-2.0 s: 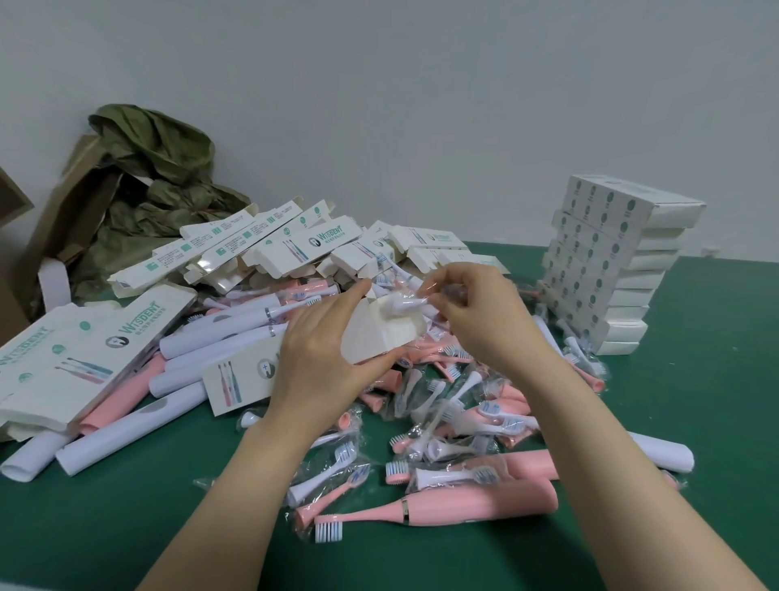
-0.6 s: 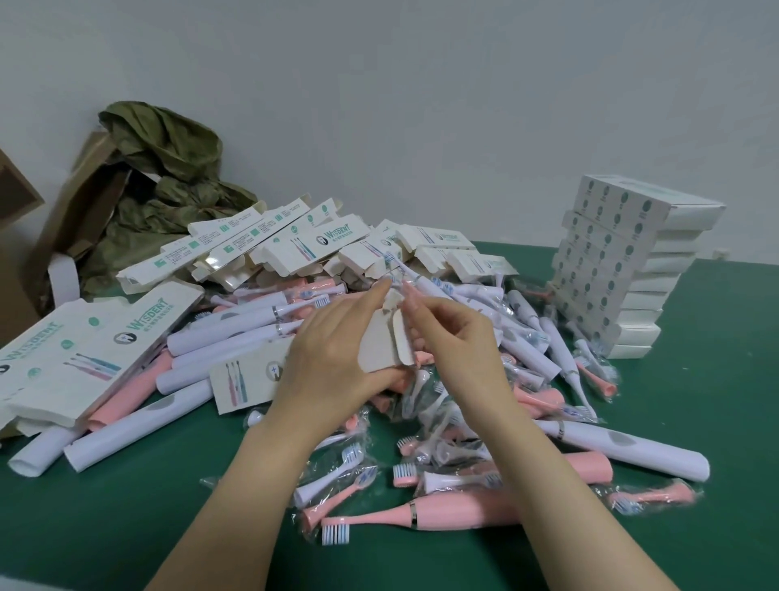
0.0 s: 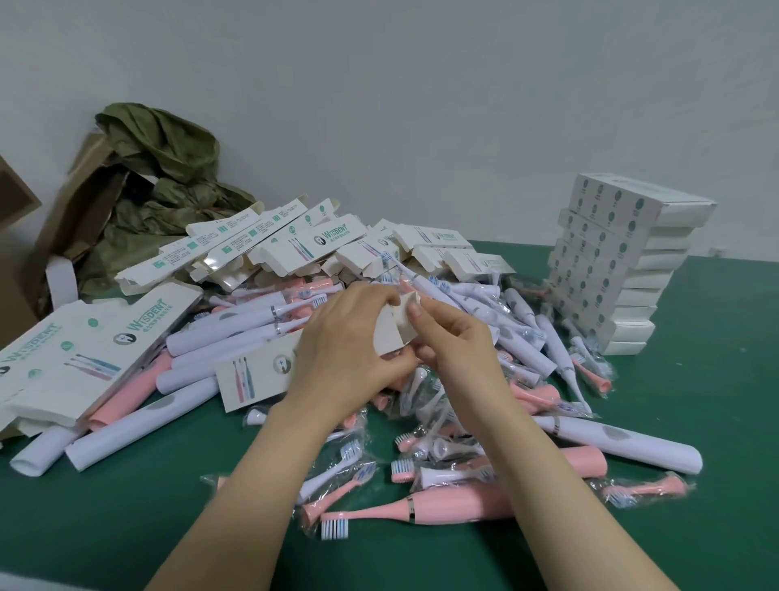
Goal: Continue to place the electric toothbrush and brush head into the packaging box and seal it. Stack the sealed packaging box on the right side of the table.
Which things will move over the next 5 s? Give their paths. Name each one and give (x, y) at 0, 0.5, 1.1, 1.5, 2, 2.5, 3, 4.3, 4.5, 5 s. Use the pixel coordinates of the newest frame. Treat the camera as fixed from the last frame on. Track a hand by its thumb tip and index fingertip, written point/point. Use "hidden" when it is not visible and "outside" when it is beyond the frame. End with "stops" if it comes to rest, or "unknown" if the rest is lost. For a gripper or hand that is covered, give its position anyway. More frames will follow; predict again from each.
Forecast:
white Wisdent toothbrush box: (314, 355) (307, 357) (307, 358) (309, 357) (327, 350) (566, 107) (658, 171) (638, 169) (649, 171) (638, 173)
left hand: (412, 341)/(399, 304) (403, 327)/(396, 311) (391, 338)/(375, 287) (388, 332)/(377, 287) (365, 370)/(362, 311) (402, 300)/(399, 274) (408, 343)/(416, 326) (608, 179)/(579, 189) (637, 171)/(603, 177) (612, 183)/(593, 183)
right hand: (407, 302)/(391, 307) (402, 312)/(383, 304) (403, 303)/(388, 276) (393, 311)/(387, 277) (392, 336)/(391, 279) (585, 130)/(645, 95) (662, 172)/(722, 176) (649, 192)/(695, 152) (655, 185)/(702, 160) (631, 185)/(703, 153)

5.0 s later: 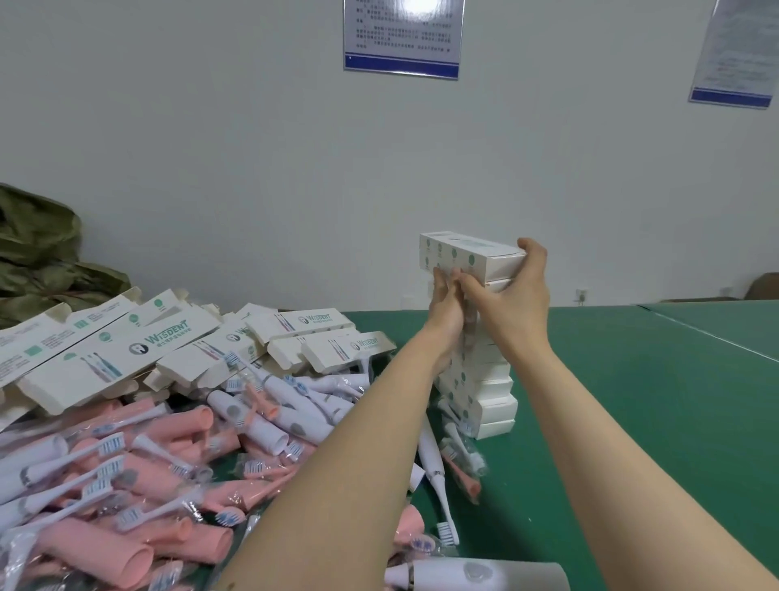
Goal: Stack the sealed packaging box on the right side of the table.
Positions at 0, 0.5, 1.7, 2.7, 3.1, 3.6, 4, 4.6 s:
white Wisdent toothbrush box: (122, 357) (122, 357) (44, 353) (135, 379) (153, 394) (137, 403) (120, 390) (103, 415)
left hand: (450, 265)/(440, 262) (441, 282)/(453, 293) outside (203, 347)/(211, 320) (236, 391)/(200, 318) (215, 392)/(194, 327) (120, 383)/outside outside
right hand: (463, 269)/(518, 236) (487, 258)/(552, 218) (225, 409)/(234, 372) (214, 284)/(178, 263) (239, 326)/(209, 290) (212, 349)/(222, 286) (299, 326)/(283, 316) (244, 444)/(239, 444)

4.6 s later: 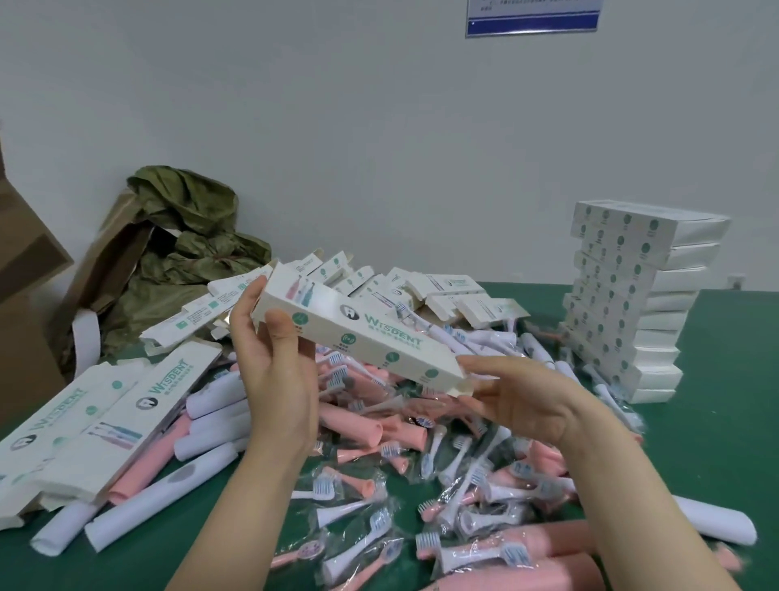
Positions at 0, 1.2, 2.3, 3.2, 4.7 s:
white Wisdent toothbrush box: (362, 331) (349, 303) (291, 351) (317, 383) (311, 401)
pink electric toothbrush: (344, 423) (344, 423) (393, 362) (440, 309) hidden
wrapped pink brush head: (368, 453) (368, 453) (368, 453) (368, 453) (416, 360)
left hand: (276, 301)/(266, 276) (381, 302)/(365, 253) (317, 286)/(299, 256) (408, 352)/(388, 296) (402, 393)/(377, 326)
right hand: (454, 367)/(444, 368) (471, 315)/(467, 308) (435, 336)/(431, 319) (476, 285)/(486, 263) (442, 352)/(437, 352)

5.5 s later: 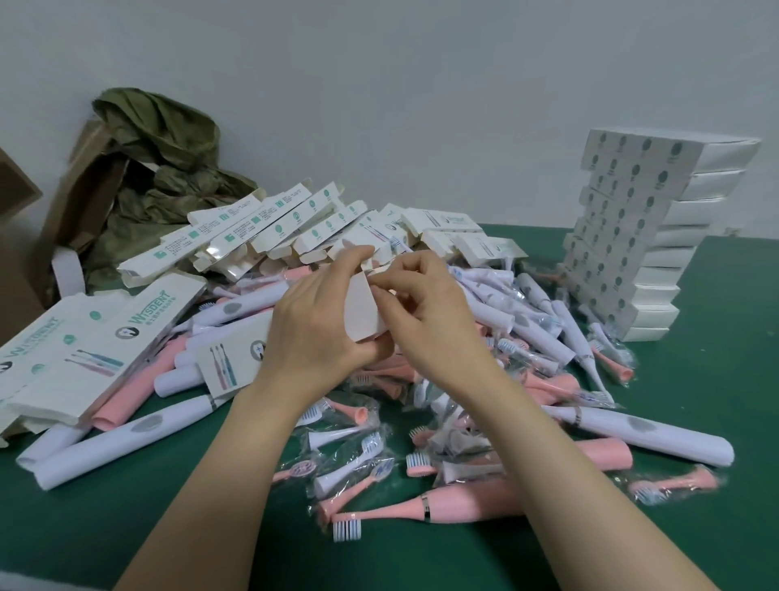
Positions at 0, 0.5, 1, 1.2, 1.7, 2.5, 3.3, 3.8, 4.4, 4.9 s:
white Wisdent toothbrush box: (292, 338) (283, 311) (302, 328) (299, 336) (297, 336) (292, 338) (338, 311) (348, 314) (337, 322) (406, 295)
wrapped pink brush head: (344, 411) (400, 334) (459, 251) (419, 266) (416, 276) hidden hidden hidden hidden hidden
left hand: (390, 325)/(368, 254) (366, 281)/(313, 208) (396, 322)/(372, 254) (399, 330)/(383, 258) (400, 324)/(376, 254) (393, 316)/(369, 246) (421, 275)/(395, 239) (419, 308)/(370, 235) (387, 322)/(372, 262) (423, 317)/(403, 248)
right hand: (374, 287)/(353, 283) (325, 415)/(343, 401) (452, 251)/(456, 255) (412, 266)/(429, 243) (420, 275)/(424, 254) (369, 285)/(362, 312) (424, 238)/(397, 235) (429, 257)/(409, 224) (402, 281)/(402, 232) (459, 322)/(457, 253)

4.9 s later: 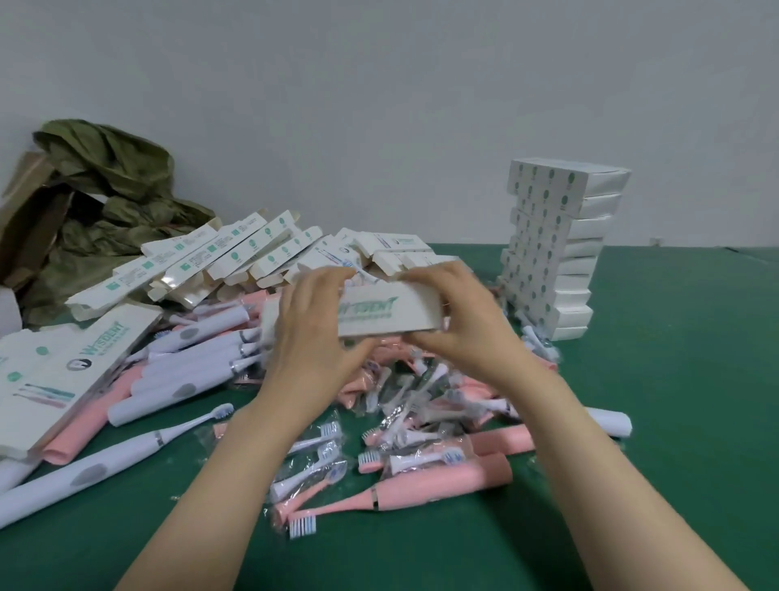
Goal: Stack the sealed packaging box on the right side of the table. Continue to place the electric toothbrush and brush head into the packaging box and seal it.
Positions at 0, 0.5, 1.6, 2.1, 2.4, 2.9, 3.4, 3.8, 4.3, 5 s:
white Wisdent toothbrush box: (353, 312) (616, 358) (631, 402) (576, 371) stops
white Wisdent toothbrush box: (67, 375) (67, 375) (67, 375) (67, 375) (67, 375) (61, 375) (68, 375) (65, 341) (301, 286) (288, 126)
left hand: (374, 332)/(353, 271) (555, 417)/(549, 406) (483, 406)/(480, 400) (478, 381)/(478, 361) (334, 375)/(344, 346) (147, 361)/(100, 338) (111, 382)/(79, 347) (135, 361)/(119, 290) (287, 360)/(255, 249) (359, 183)/(331, 128)
right hand: (405, 334)/(400, 273) (621, 381)/(652, 363) (604, 434)/(667, 422) (548, 354)/(554, 340) (432, 372)/(425, 373) (398, 380)/(393, 378) (391, 380)/(385, 380) (378, 326)/(381, 338) (414, 289)/(405, 293) (405, 188)/(377, 197)

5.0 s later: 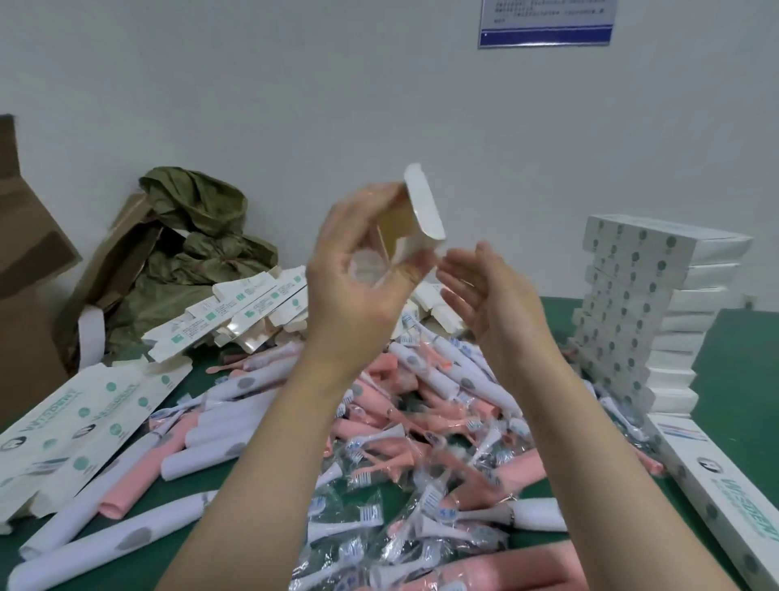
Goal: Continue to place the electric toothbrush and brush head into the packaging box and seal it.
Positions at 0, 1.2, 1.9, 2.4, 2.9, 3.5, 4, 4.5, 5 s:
white Wisdent toothbrush box: (396, 232) (400, 403) (383, 402) (328, 370) (357, 432) (471, 458) (441, 441) (381, 423) (367, 422)
white electric toothbrush: (591, 421) (591, 421) (591, 421) (591, 421) (591, 421) (591, 421) (591, 421) (582, 394) (577, 378)
left hand: (430, 247)/(405, 192) (436, 386)/(435, 310) (405, 366)/(432, 310) (232, 324)/(237, 290) (378, 351)/(349, 300) (452, 345)/(465, 357) (429, 387)/(433, 333) (421, 421)/(422, 373) (410, 416)/(413, 367)
right hand: (473, 246)/(441, 254) (441, 341)/(452, 297) (401, 364)/(444, 298) (457, 343)/(422, 371) (442, 337)/(449, 361) (460, 343)/(450, 330) (478, 322)/(446, 343) (598, 418)/(597, 413) (576, 389)/(590, 405)

